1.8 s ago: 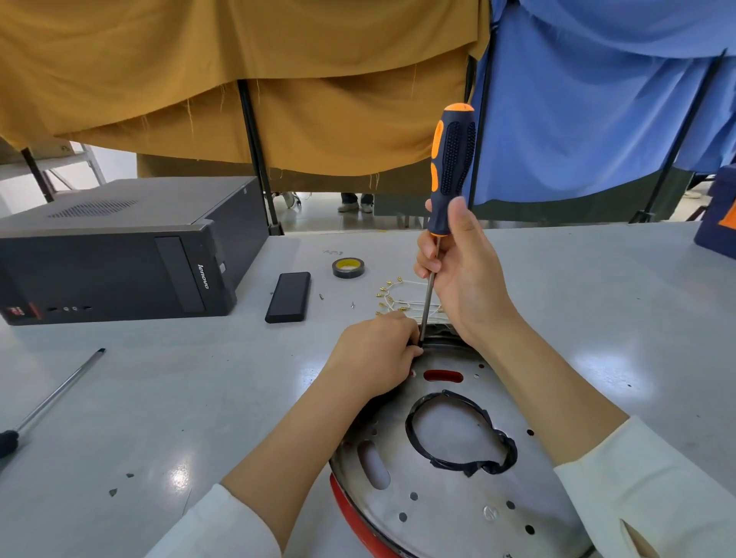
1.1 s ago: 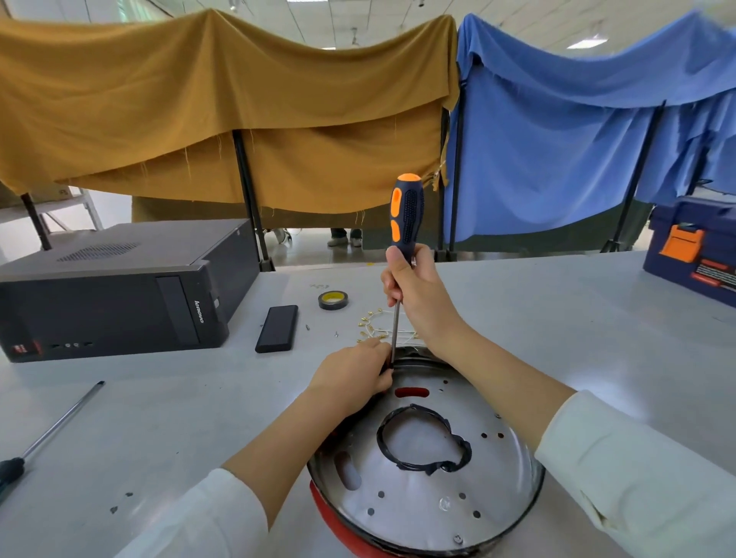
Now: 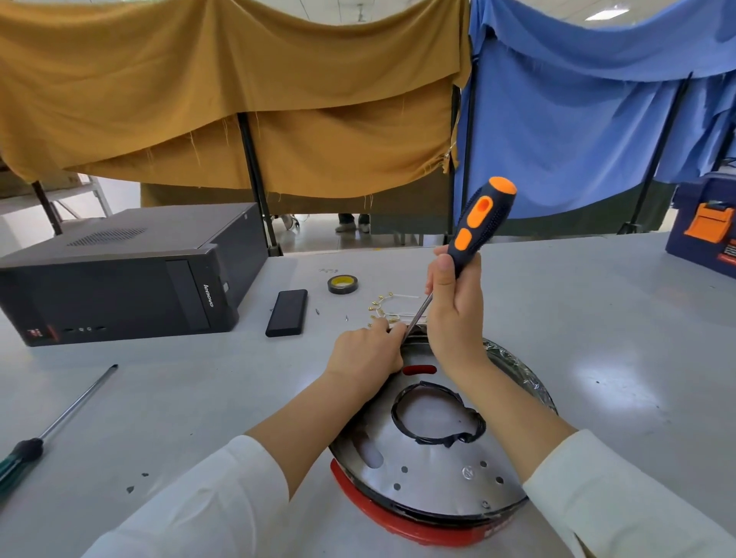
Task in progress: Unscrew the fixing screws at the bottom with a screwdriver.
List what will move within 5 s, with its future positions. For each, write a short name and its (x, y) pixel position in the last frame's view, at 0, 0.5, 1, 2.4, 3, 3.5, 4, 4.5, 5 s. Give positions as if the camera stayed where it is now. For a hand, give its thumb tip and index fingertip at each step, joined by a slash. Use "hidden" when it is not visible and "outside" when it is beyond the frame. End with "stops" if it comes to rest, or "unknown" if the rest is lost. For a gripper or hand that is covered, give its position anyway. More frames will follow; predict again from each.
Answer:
navy and orange screwdriver: (457, 255) (492, 243) (472, 258) (426, 327) (426, 331) (428, 330) (469, 324) (456, 344) (458, 333)
round red and metal cooker base: (438, 430) (435, 432) (435, 430) (441, 432) (439, 436) (439, 430) (438, 431) (451, 449) (435, 436)
small silver screw: hidden hidden (382, 313) hidden hidden hidden (343, 318) stops
left hand: (388, 339)/(392, 325) (395, 340)/(392, 339) (373, 292)/(375, 301) (339, 321)/(335, 322) (337, 314)/(339, 315) (358, 281)/(360, 282) (367, 357)/(385, 327) (412, 356)/(402, 325) (351, 358)/(349, 348)
right hand: (444, 252)/(434, 251) (481, 247)/(470, 232) (448, 246)/(438, 252) (419, 360)/(414, 328) (425, 356)/(415, 330) (427, 351)/(417, 331) (469, 343)/(456, 327) (460, 354)/(447, 347) (460, 351)/(448, 337)

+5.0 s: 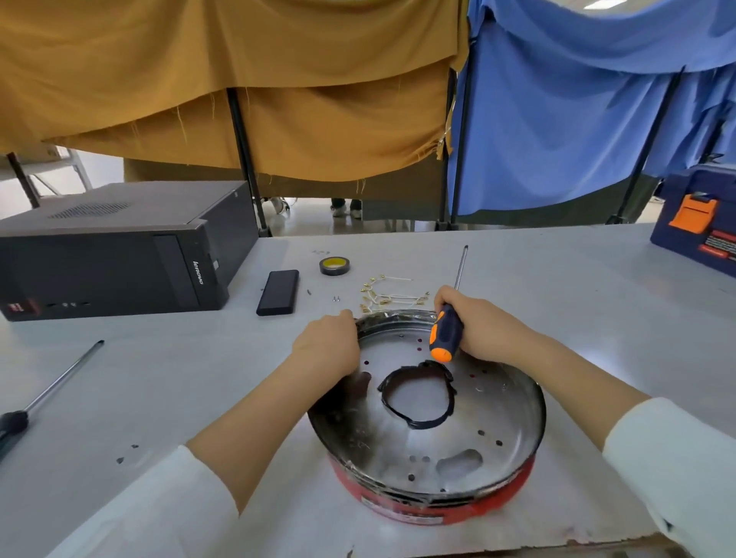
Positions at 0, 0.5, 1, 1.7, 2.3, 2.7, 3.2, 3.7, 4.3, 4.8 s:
navy and orange screwdriver: (450, 313) (438, 320) (448, 212) (466, 248) (452, 246) stops
left hand: (343, 336)/(341, 326) (389, 339)/(377, 317) (387, 336)/(377, 310) stops
right hand: (451, 331)/(440, 316) (443, 336)/(431, 324) (419, 216)/(429, 219) (438, 229)/(440, 270) (426, 237)/(442, 266) stops

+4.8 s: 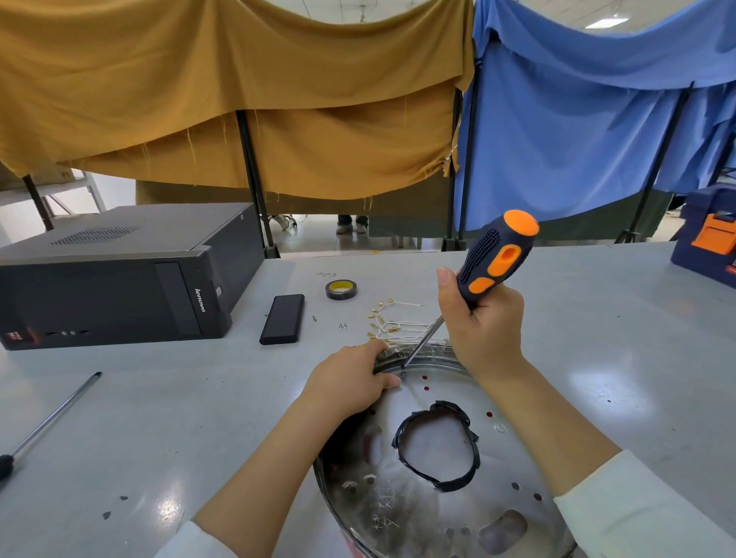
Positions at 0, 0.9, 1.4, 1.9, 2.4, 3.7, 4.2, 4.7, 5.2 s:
navy and orange screwdriver: (474, 285) (440, 264) (460, 279) (465, 278) (468, 277) (414, 246) (413, 247) (406, 246) (401, 248)
right hand: (440, 274)/(455, 306) (414, 249)/(433, 281) (435, 263)/(454, 298) (440, 261)/(456, 298) (444, 261)/(461, 297) (379, 226)/(392, 225) (379, 223)/(399, 229) (368, 226)/(398, 241) (358, 232)/(395, 245)

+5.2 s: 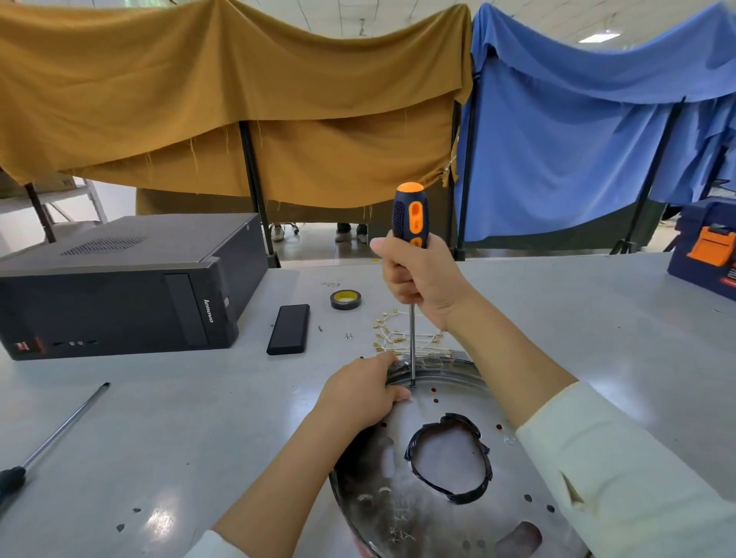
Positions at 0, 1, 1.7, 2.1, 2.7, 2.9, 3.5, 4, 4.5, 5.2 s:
navy and orange screwdriver: (412, 262) (425, 269) (427, 264) (431, 264) (423, 268) (423, 267) (426, 264) (426, 263) (424, 262) (432, 261)
right hand: (370, 247)/(407, 260) (385, 246)/(417, 256) (389, 245)/(420, 265) (393, 238)/(417, 250) (429, 238)/(402, 247) (424, 251)/(404, 257) (436, 248)/(404, 256) (418, 259)/(413, 263) (429, 256)/(402, 261) (428, 256)/(415, 257)

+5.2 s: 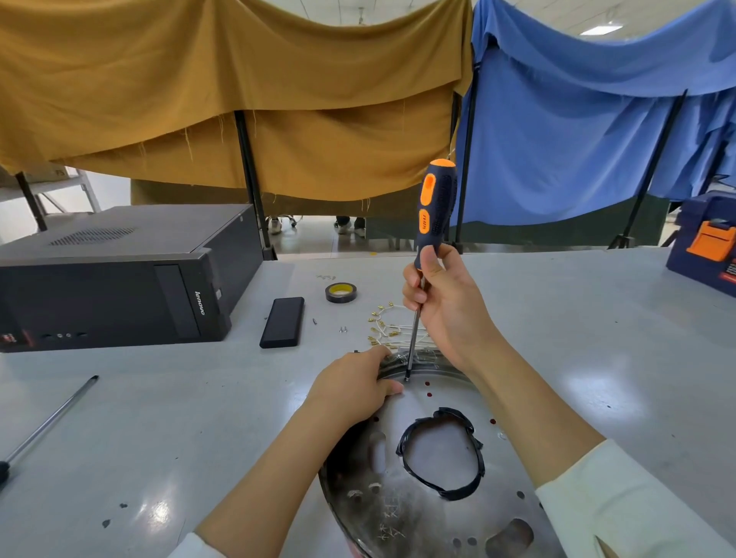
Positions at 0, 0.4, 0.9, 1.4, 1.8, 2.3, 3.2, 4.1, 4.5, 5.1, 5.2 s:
navy and orange screwdriver: (428, 253) (428, 253) (419, 252) (418, 251) (417, 252) (438, 235) (544, 250) (440, 358) stops
small silver screw: (407, 376) (407, 376) (407, 376) (407, 376) (407, 376) (407, 376) hidden (420, 412) (412, 399) stops
left hand: (399, 376)/(386, 346) (400, 376)/(387, 345) (399, 376)/(387, 347) (399, 376)/(386, 347) (400, 376)/(387, 346) (408, 374)/(406, 344) (410, 375)/(414, 371) (422, 393)/(415, 380) (410, 366)/(405, 364) (385, 377)/(399, 370) (381, 373)/(399, 367)
right hand: (424, 248)/(411, 249) (427, 247)/(409, 252) (429, 244)/(397, 246) (418, 248)/(407, 253) (412, 254)/(405, 258) (448, 229)/(412, 234) (509, 236)/(490, 253) (431, 370)/(429, 358) (436, 371)/(428, 358) (430, 371)/(431, 359) (430, 371)/(429, 359)

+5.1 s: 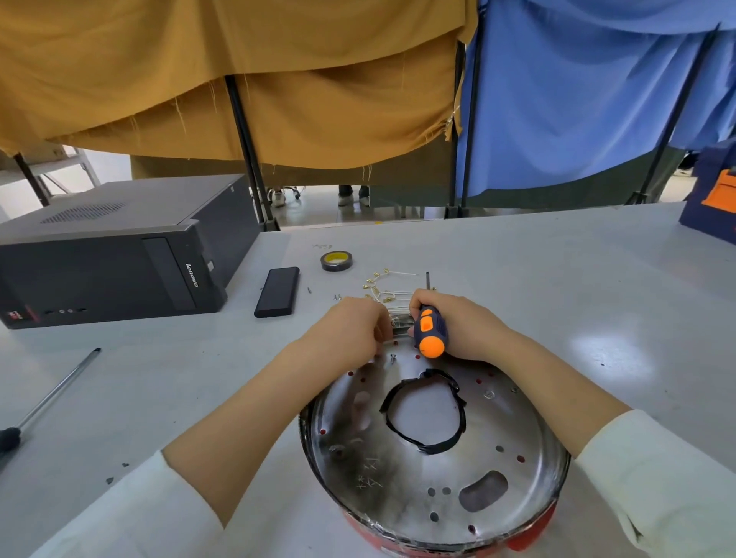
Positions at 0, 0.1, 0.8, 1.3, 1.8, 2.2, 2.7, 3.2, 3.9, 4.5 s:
navy and orange screwdriver: (429, 321) (429, 321) (429, 322) (429, 322) (426, 326) (427, 328) (427, 328) (426, 330) (446, 290) (488, 328)
round red and metal cooker base: (434, 433) (432, 432) (435, 434) (433, 434) (431, 431) (435, 431) (435, 430) (432, 427) (432, 423) (418, 420)
small silver screw: (393, 358) (393, 358) (398, 342) (401, 331) hidden hidden hidden hidden hidden (326, 303)
left hand: (372, 342)/(387, 334) (368, 338)/(387, 332) (407, 356)/(398, 347) (390, 329)/(397, 324) (322, 305)/(321, 302) (330, 299)/(332, 300) (332, 300)/(330, 303) (333, 294)/(332, 295) (400, 315)/(399, 306) (313, 367)/(325, 321)
right hand: (419, 335)/(418, 323) (419, 335)/(417, 323) (422, 338)/(417, 324) (420, 336)/(416, 324) (420, 336)/(413, 328) (420, 336)/(411, 325) (419, 336)/(411, 324) (424, 337)/(411, 324) (430, 311)/(428, 294) (487, 339)/(473, 331)

